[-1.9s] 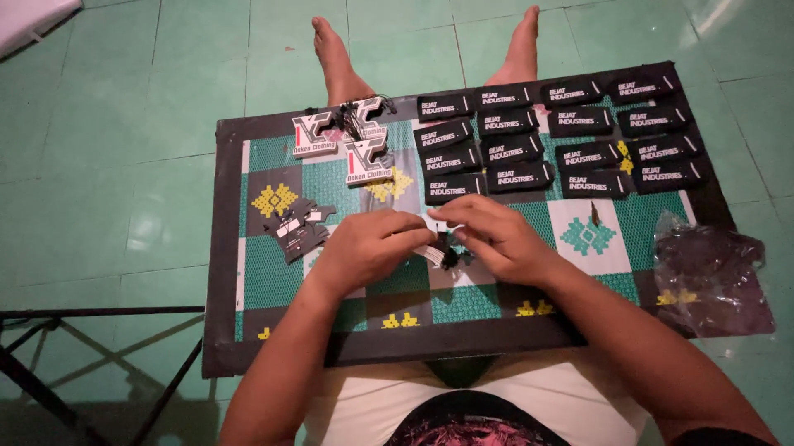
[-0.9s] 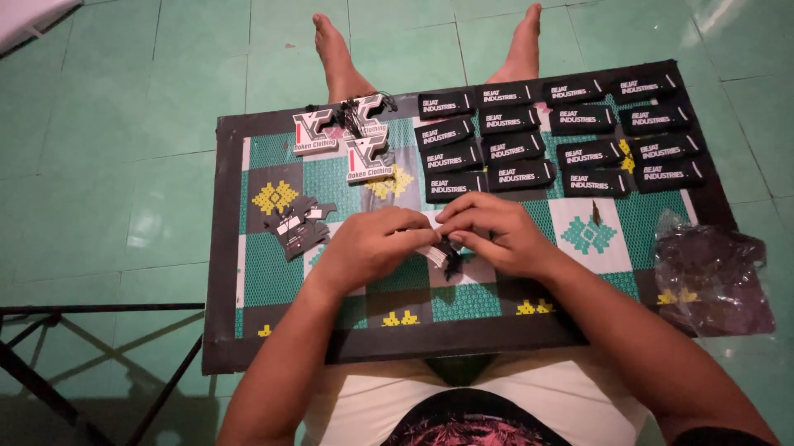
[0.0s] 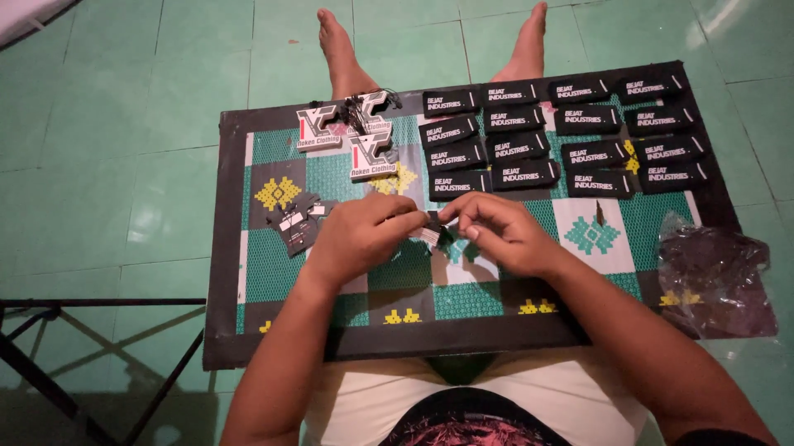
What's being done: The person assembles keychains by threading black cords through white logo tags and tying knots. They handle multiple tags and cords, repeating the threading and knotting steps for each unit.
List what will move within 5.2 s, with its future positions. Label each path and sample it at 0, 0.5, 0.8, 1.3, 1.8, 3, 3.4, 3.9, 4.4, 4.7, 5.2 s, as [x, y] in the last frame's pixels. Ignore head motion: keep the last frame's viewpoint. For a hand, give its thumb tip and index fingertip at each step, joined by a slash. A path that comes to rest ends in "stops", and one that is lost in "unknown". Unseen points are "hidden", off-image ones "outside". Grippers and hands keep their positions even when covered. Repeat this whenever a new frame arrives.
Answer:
stack of white logo tags with black cords: [423, 230] [418, 226] [416, 223] [423, 225] [425, 230] [424, 223] [420, 218] [422, 222] [424, 224] [421, 224] [415, 216]
left hand: [409, 219]/[423, 219] [407, 216]/[417, 215] [406, 216]/[413, 212] [421, 219]/[437, 216] [424, 223]/[444, 231] [432, 221]/[439, 216] [406, 208]/[419, 208] [408, 209]/[422, 213] [419, 216]/[433, 216] [417, 214]/[429, 215] [402, 203]/[421, 206]
right hand: [466, 227]/[464, 237] [479, 228]/[483, 240] [481, 231]/[482, 240] [449, 261]/[448, 188] [443, 255]/[437, 187] [447, 233]/[451, 252] [457, 228]/[463, 254] [471, 238]/[467, 257] [474, 241]/[462, 257] [474, 225]/[454, 224] [474, 211]/[463, 202]

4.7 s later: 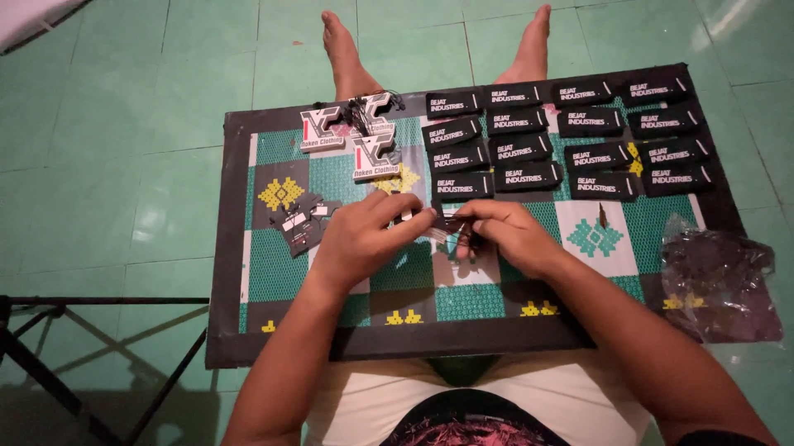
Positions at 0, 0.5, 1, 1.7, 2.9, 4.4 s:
stack of white logo tags with black cords: [423, 225] [417, 218] [420, 217] [418, 216] [436, 263] [274, 318]
left hand: [419, 216]/[432, 217] [404, 205]/[423, 208] [408, 207]/[428, 208] [409, 207]/[425, 207] [439, 268]/[452, 268] [273, 331]/[278, 332]
right hand: [477, 228]/[457, 226] [477, 213]/[465, 205] [478, 217]/[468, 210] [461, 238]/[464, 234] [465, 291]/[436, 236] [312, 293]/[305, 287]

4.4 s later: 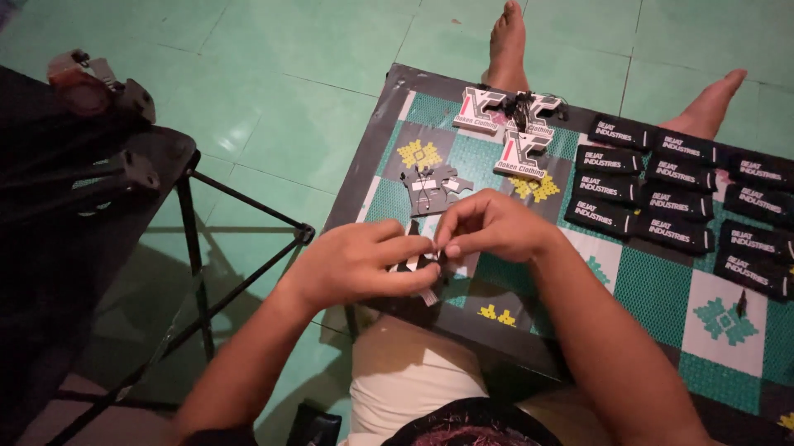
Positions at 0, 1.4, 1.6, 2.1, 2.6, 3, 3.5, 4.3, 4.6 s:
stack of white logo tags with black cords: [417, 263] [418, 234] [424, 233] [424, 218] [410, 207] [440, 202] [550, 198] [548, 204] [548, 194]
left hand: [425, 274]/[435, 277] [409, 223]/[440, 241] [424, 228]/[453, 245] [423, 221]/[448, 227] [384, 187]/[417, 194] [436, 199]/[442, 192] [553, 198]/[562, 190] [556, 200]/[559, 196] [561, 194]/[567, 195]
right hand: [446, 255]/[441, 247] [445, 252]/[427, 243] [436, 251]/[421, 239] [451, 247]/[431, 244] [443, 222]/[437, 251] [495, 225]/[493, 251] [587, 240]/[578, 262] [588, 247]/[579, 266] [576, 239]/[572, 248]

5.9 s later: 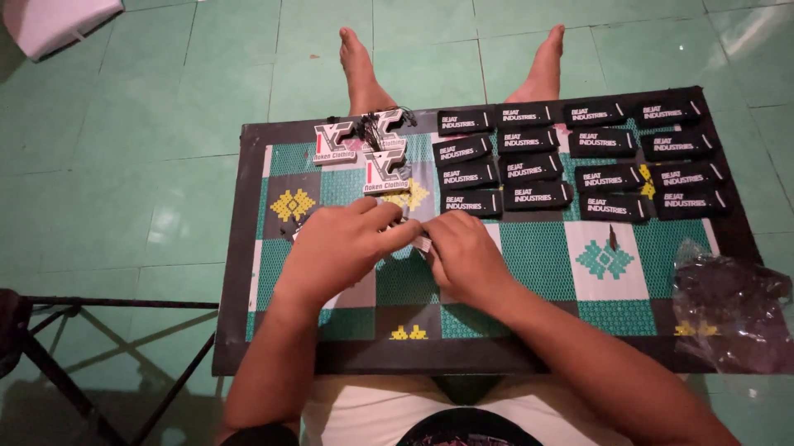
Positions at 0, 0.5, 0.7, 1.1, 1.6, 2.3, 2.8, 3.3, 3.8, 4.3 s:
stack of white logo tags with black cords: [411, 233] [385, 223] [382, 223] [415, 229] [419, 235] [420, 231] [429, 231] [435, 224] [440, 221] [422, 219]
left hand: [394, 228]/[413, 230] [374, 221]/[378, 216] [383, 226]/[391, 207] [417, 229]/[429, 214] [421, 237]/[437, 222] [425, 242]/[435, 218] [439, 254]/[435, 200] [441, 264]/[426, 189] [440, 272]/[432, 186] [403, 207]/[413, 186]
right hand: [430, 245]/[423, 231] [429, 242]/[435, 245] [441, 237]/[441, 258] [479, 222]/[478, 249] [480, 217]/[478, 244] [481, 210]/[483, 237] [497, 205]/[498, 229] [509, 196]/[511, 219] [518, 195]/[515, 214] [489, 192]/[488, 213]

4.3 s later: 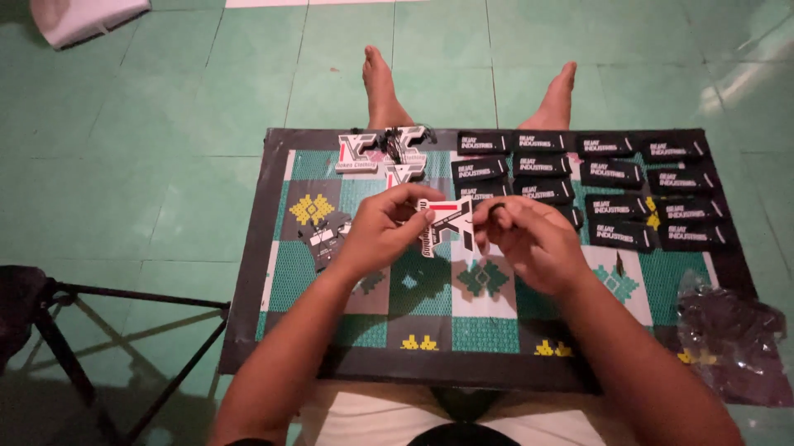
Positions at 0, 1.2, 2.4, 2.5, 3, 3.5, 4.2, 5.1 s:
stack of white logo tags with black cords: [447, 227] [352, 193] [332, 176] [343, 195] [401, 214] [412, 218] [421, 211] [410, 221]
left hand: [429, 213]/[439, 194] [365, 202]/[359, 177] [327, 182]/[325, 160] [333, 178]/[335, 167] [398, 202]/[402, 200] [404, 206]/[416, 203] [409, 221]/[370, 169] [420, 224]/[388, 184]
right hand: [513, 205]/[511, 226] [357, 161]/[356, 182] [375, 179]/[382, 192] [385, 198]/[395, 203] [407, 249]/[407, 204] [410, 240]/[417, 213] [419, 218]/[432, 210] [404, 239]/[421, 217]

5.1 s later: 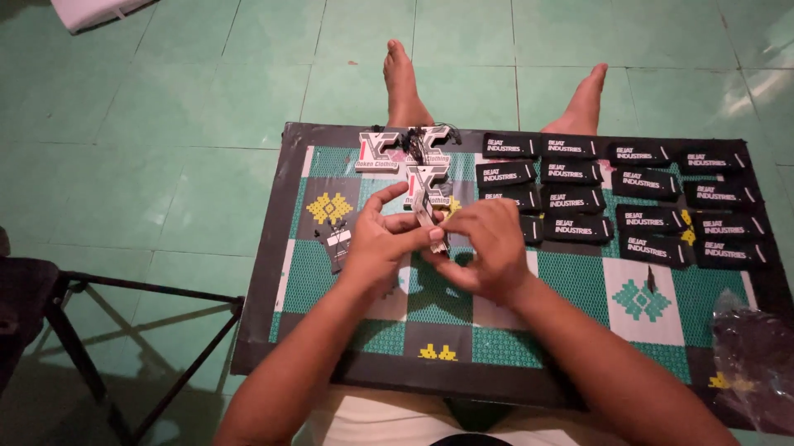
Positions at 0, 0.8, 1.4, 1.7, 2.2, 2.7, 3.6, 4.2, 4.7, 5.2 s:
stack of white logo tags with black cords: [432, 229] [442, 242] [444, 242] [445, 243] [452, 247] [453, 264] [401, 204] [401, 194] [399, 191] [384, 204]
left hand: [443, 232]/[409, 188] [452, 253]/[425, 201] [456, 251]/[427, 201] [456, 251]/[427, 203] [427, 227]/[442, 207] [441, 258]/[439, 249] [388, 204]/[383, 197] [386, 189]/[391, 191] [386, 192]/[393, 190] [382, 216]/[384, 201]
right hand: [426, 248]/[445, 226] [432, 271]/[439, 220] [432, 272]/[438, 214] [435, 271]/[441, 215] [447, 286]/[451, 212] [465, 305]/[440, 229] [446, 231]/[435, 245] [470, 181]/[454, 202] [468, 171]/[464, 194] [429, 149]/[433, 174]

